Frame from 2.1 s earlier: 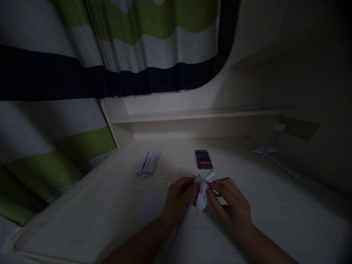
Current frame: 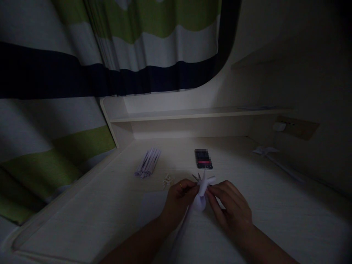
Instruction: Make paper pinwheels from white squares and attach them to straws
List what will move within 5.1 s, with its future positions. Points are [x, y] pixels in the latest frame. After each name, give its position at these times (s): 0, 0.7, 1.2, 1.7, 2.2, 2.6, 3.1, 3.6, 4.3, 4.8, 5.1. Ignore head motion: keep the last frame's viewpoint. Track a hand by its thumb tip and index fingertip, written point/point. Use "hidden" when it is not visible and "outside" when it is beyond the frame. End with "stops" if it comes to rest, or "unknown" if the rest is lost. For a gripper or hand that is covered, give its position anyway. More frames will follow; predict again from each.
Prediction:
white paper pinwheel head: [202, 191] [177, 169] [189, 153] [211, 141] [218, 145] [213, 171] [213, 171] [212, 170] [209, 180] [202, 219] [202, 219]
white paper straw: [184, 226] [188, 217] [200, 198] [217, 174] [227, 167] [203, 184] [178, 211] [179, 210] [180, 218] [187, 200] hidden
left hand: [200, 189]/[198, 192] [179, 175]/[180, 179] [178, 172]/[182, 171] [186, 177]/[188, 177] [191, 180]/[192, 182] [187, 174]/[190, 172] [183, 171]/[185, 172] [185, 174]/[188, 176] [186, 181]/[199, 186] [183, 205]/[196, 209] [197, 222]/[209, 218]
right hand: [209, 195]/[204, 191] [200, 195]/[198, 203] [193, 191]/[194, 197] [214, 169]/[213, 174] [224, 165]/[223, 168] [203, 181]/[202, 186] [219, 165]/[216, 165] [215, 167]/[214, 168] [212, 177]/[212, 179] [201, 201]/[198, 202] [220, 220]/[213, 219]

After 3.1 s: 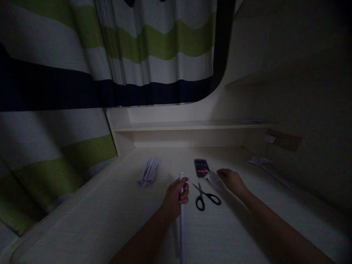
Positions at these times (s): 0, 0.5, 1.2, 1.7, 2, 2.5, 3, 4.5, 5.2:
white paper pinwheel head: [212, 180] [211, 180] [209, 188] [205, 224] stops
white paper straw: [182, 218] [182, 217] [185, 222] [192, 204] hidden hidden hidden hidden hidden
left hand: [186, 179]/[188, 180] [188, 182]/[190, 184] [190, 188]/[202, 193] [189, 208]/[200, 212] [202, 223]/[212, 220] [207, 219]/[213, 217] [209, 214]/[216, 216] [207, 216]/[216, 207] [207, 212]/[212, 217]
right hand: [218, 174]/[216, 174] [214, 176]/[213, 178] [212, 185]/[212, 187] [203, 208]/[200, 209] [221, 220]/[216, 218] [219, 216]/[211, 208] [217, 212]/[214, 213] [220, 216]/[213, 210] [218, 213]/[213, 212]

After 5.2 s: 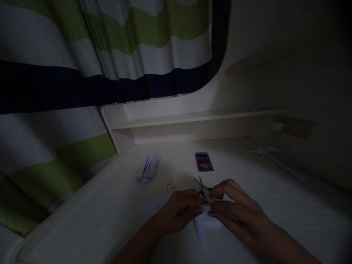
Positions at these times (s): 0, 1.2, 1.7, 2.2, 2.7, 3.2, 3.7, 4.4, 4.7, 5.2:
white paper pinwheel head: [205, 222] [205, 222] [203, 218] [203, 207] [203, 195] [215, 177] [200, 202] [196, 193] [205, 183] [201, 197]
white paper straw: hidden [175, 205] [191, 219] [205, 218] [212, 211] [221, 218] [225, 227] [189, 188] [218, 209] [224, 230]
left hand: [205, 212]/[211, 216] [179, 175]/[183, 168] [177, 174]/[174, 169] [177, 173]/[172, 171] [178, 174]/[173, 174] [181, 176]/[182, 176] [189, 184]/[188, 186] [190, 182]/[188, 185] [191, 184]/[189, 185] [192, 188]/[192, 187]
right hand: [216, 213]/[210, 213] [203, 200]/[202, 205] [214, 232]/[200, 207] unknown

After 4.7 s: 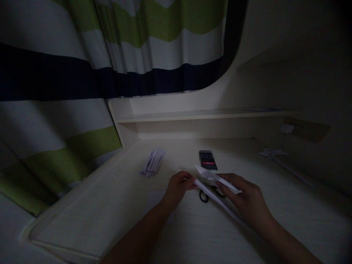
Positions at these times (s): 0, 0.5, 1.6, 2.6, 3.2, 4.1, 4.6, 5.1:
white paper pinwheel head: [212, 177] [210, 191] [205, 194] [211, 195] [208, 193] [204, 192] stops
white paper straw: [223, 205] [227, 225] hidden [207, 187] hidden hidden hidden hidden
left hand: [196, 179]/[193, 180] [197, 183]/[197, 182] [200, 191]/[201, 189] [201, 186]/[203, 186] [202, 188]/[204, 188] [199, 190]/[203, 189] stops
right hand: [219, 185]/[215, 178] [213, 195]/[213, 187] [215, 195]/[210, 193] [220, 193]/[214, 192] [217, 194]/[214, 193] [210, 190]/[209, 191] [213, 190]/[208, 189] [210, 190]/[208, 193]

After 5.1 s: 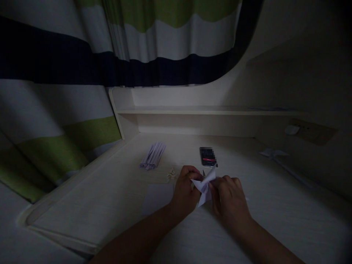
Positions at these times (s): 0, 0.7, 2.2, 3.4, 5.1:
white paper pinwheel head: [206, 187] [204, 184] [184, 163] [189, 148] hidden
white paper straw: hidden hidden [210, 197] [213, 177] hidden
right hand: [212, 186]/[210, 189] [211, 184]/[209, 184] [201, 197]/[206, 204] [214, 178]/[211, 183] unknown

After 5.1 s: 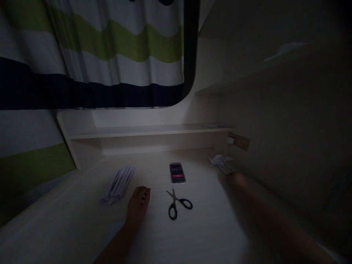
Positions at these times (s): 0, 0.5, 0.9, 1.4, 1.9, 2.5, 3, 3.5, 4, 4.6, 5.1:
white paper square: [120, 236] [120, 236] [120, 236] [120, 236] [120, 236] [120, 236] [120, 236] [120, 236] [137, 241] stops
left hand: [149, 192]/[151, 192] [150, 192]/[151, 192] [150, 192]/[151, 193] [150, 192]/[152, 193] [148, 192]/[150, 192] [124, 186]/[126, 184] [136, 206]/[135, 200] [121, 243]/[123, 223] [132, 244]/[132, 220] [135, 243]/[136, 217] [134, 244]/[136, 220]

